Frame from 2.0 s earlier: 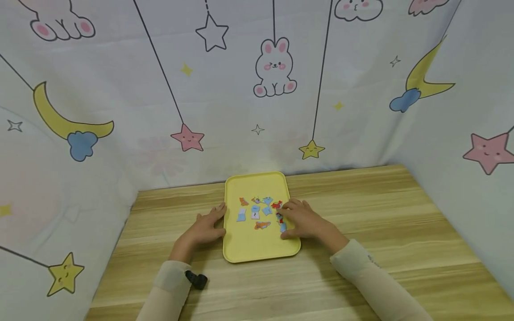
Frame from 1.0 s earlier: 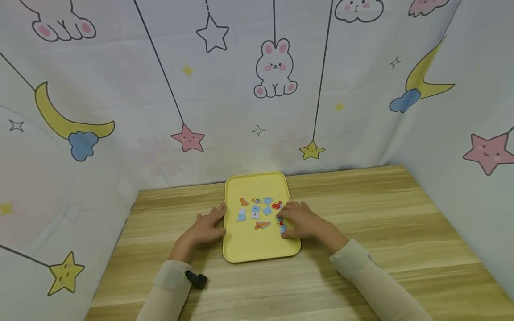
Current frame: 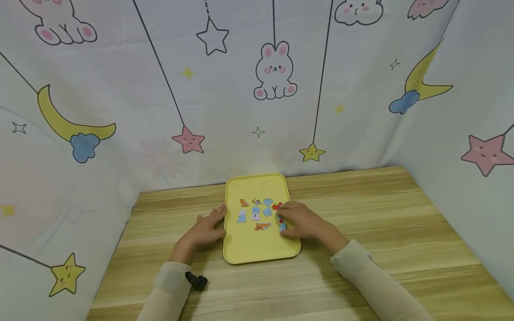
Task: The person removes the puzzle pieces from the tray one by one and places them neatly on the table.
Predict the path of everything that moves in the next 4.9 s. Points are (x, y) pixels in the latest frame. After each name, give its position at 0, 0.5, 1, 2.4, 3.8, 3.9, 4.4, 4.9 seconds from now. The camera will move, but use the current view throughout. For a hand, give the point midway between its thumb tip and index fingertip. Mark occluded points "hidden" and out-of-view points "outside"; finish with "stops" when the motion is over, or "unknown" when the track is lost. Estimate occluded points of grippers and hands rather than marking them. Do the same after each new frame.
long blue, red and white puzzle piece: (282, 224) (284, 220) (289, 215) (314, 206) (323, 208) stops
right hand: (275, 223) (276, 219) (282, 215) (306, 205) (314, 211) (314, 211) (310, 206) (299, 204)

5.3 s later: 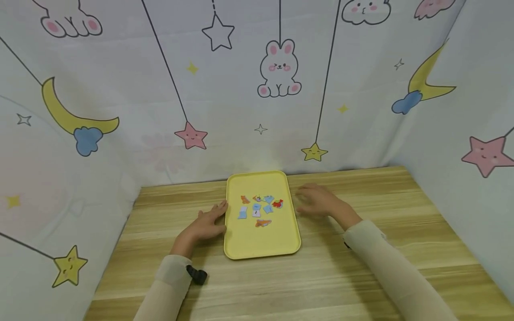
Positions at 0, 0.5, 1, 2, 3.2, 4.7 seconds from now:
red puzzle piece: (278, 204) (278, 204) (278, 204) (277, 204) (294, 199) (330, 199)
right hand: (292, 200) (280, 200) (274, 200) (272, 203) (287, 199) (321, 198)

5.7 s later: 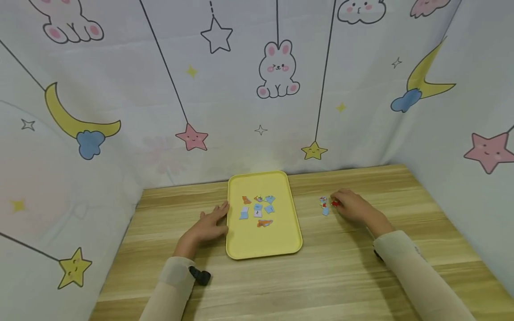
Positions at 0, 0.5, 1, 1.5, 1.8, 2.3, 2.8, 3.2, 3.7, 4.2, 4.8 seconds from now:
right hand: (328, 201) (326, 199) (317, 193) (307, 191) (302, 191) (292, 191) (283, 196) (273, 200) (267, 205) (264, 210) (266, 211)

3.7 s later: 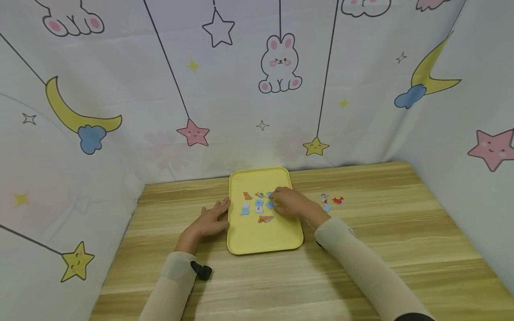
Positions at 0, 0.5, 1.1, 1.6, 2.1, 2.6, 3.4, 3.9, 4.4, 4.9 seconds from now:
small light blue puzzle piece: (270, 205) (270, 205) (271, 206) (274, 206) (281, 203) (289, 200) (311, 194) (323, 191) (329, 192) (332, 193)
right hand: (268, 202) (266, 206) (267, 207) (270, 205) (277, 203) (284, 199) (303, 193) (315, 191) (323, 190) (326, 192)

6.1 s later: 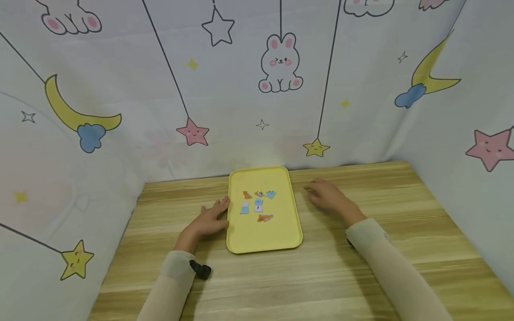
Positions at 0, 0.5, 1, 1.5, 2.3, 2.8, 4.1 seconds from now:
blue and white puzzle piece with a dark mark: (259, 205) (259, 205) (259, 205) (259, 205) (258, 205) (258, 205) (284, 196)
right hand: (301, 191) (283, 194) (269, 196) (258, 201) (250, 206) (251, 205) (277, 196)

